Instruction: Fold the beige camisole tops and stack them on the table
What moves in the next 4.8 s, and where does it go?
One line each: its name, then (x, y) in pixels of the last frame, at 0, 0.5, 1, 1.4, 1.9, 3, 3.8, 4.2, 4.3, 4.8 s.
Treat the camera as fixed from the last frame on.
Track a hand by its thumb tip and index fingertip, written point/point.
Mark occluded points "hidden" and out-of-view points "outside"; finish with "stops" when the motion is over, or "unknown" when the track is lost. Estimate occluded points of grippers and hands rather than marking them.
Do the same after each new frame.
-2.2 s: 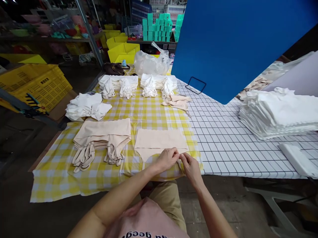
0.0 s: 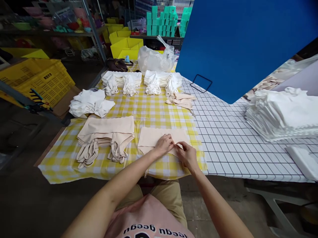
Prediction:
beige camisole top: (162, 139) (164, 140) (163, 142) (161, 142) (157, 144) (164, 141) stops
left hand: (173, 145)/(173, 145) (164, 156)/(168, 148) (148, 162)/(153, 153) (149, 163)/(153, 153) (160, 163)/(165, 156) (153, 146)/(154, 147) (155, 143)/(155, 143) (154, 142)/(156, 144) (154, 143)/(156, 144) (145, 147)/(154, 147)
right hand: (177, 145)/(176, 146) (190, 180)/(189, 175) (138, 185)/(138, 187) (160, 190)/(165, 200) (167, 158)/(168, 163) (164, 149)/(161, 150) (160, 144)/(157, 145) (157, 142)/(154, 143) (156, 143)/(154, 143) (158, 176)/(157, 163)

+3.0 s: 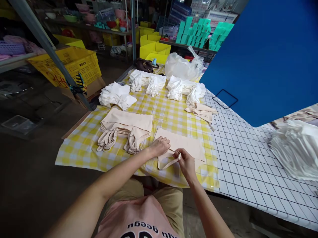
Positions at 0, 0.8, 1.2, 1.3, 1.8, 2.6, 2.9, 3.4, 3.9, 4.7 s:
beige camisole top: (179, 146) (179, 145) (178, 145) (179, 145) (178, 146) (180, 144) (186, 138) (179, 160) (178, 161) (122, 141)
left hand: (167, 148)/(167, 150) (169, 146)/(168, 147) (168, 146)/(169, 147) (168, 146)/(169, 147) (159, 147)/(167, 150) (159, 131)/(158, 130) (163, 122)/(163, 122) (148, 155)/(155, 157) (147, 159)/(156, 160) (88, 123)/(93, 123)
right hand: (178, 154)/(175, 154) (174, 148)/(171, 149) (172, 146)/(168, 146) (171, 146)/(168, 146) (170, 179)/(170, 166) (199, 143)/(205, 146) (205, 140)/(209, 142) (204, 175)/(205, 174) (203, 177)/(197, 175) (160, 137)/(161, 146)

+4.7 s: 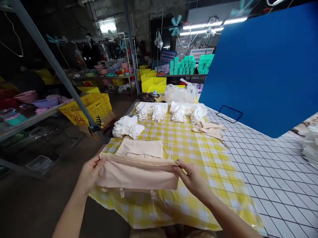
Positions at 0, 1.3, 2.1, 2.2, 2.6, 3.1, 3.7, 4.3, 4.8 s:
beige camisole top: (139, 173) (122, 141) (139, 149) stops
beige camisole top: (211, 130) (211, 130) (211, 130) (211, 130) (211, 130) (211, 130) (211, 130) (209, 129) (199, 136)
left hand: (107, 158)/(110, 156) (90, 129)/(95, 128) (124, 141)/(123, 144) (124, 141)/(123, 144) (124, 141)/(123, 143) (125, 140)/(123, 137) (157, 154)/(157, 150) (181, 178)/(189, 173) (176, 185)/(182, 173)
right hand: (173, 164)/(176, 174) (157, 133)/(164, 140) (159, 143)/(160, 147) (159, 144)/(160, 147) (160, 144)/(160, 147) (204, 139)/(202, 137) (198, 136)/(199, 137) (218, 142)/(217, 142) (196, 140)/(198, 146)

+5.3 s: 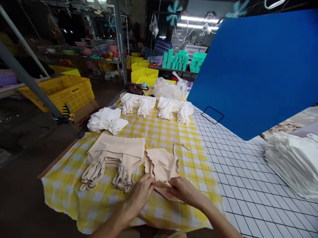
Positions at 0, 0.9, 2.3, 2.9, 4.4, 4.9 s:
beige camisole top: (162, 169) (168, 184) (189, 193) (199, 190) (194, 196) (208, 228)
right hand: (172, 187)/(176, 194) (173, 215)/(174, 226) (195, 177)/(199, 173) (226, 168)/(224, 170) (232, 187)/(233, 185) (294, 227)/(287, 216)

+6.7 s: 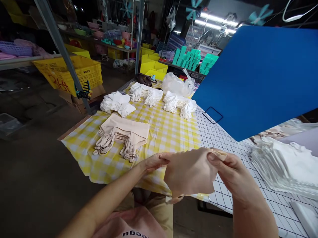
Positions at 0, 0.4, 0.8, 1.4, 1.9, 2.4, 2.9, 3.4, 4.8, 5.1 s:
beige camisole top: (190, 172) (197, 172) (183, 161) (176, 148) (178, 149) (178, 149) (183, 153) (183, 154) (176, 150) (175, 148)
left hand: (171, 163)/(175, 156) (159, 150)/(155, 154) (160, 140)/(159, 143) (154, 136)/(157, 128) (165, 151)/(165, 141) (182, 170)/(185, 159) (193, 183)/(190, 165) (192, 183)/(191, 166) (178, 160)/(180, 163) (179, 158)/(179, 161)
right hand: (207, 155)/(206, 167) (237, 178)/(237, 181) (202, 158)/(203, 163) (194, 150)/(192, 151) (187, 153)/(188, 147) (183, 197)/(182, 202) (209, 212)/(202, 209) (217, 197)/(208, 195) (188, 162)/(186, 165) (186, 158)/(185, 161)

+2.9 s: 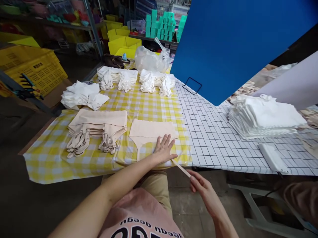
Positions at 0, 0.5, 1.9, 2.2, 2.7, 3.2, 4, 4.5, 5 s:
beige camisole top: (153, 131) (152, 132) (149, 130) (150, 129) (150, 128) (149, 127) (151, 129) (149, 129) (145, 133)
left hand: (178, 155)/(174, 140) (177, 155)/(175, 140) (161, 138)/(163, 140) (163, 136)/(164, 138) (164, 134)/(163, 136) (163, 134)/(163, 136) (163, 135)/(163, 137) (152, 142)/(157, 139) (133, 167)/(143, 161)
right hand: (189, 175)/(185, 174) (193, 162)/(187, 162) (169, 138)/(168, 141) (169, 135)/(168, 137) (167, 134)/(166, 137) (165, 134)/(164, 137) (168, 134)/(170, 136) (176, 162)/(175, 161) (130, 172)/(132, 175)

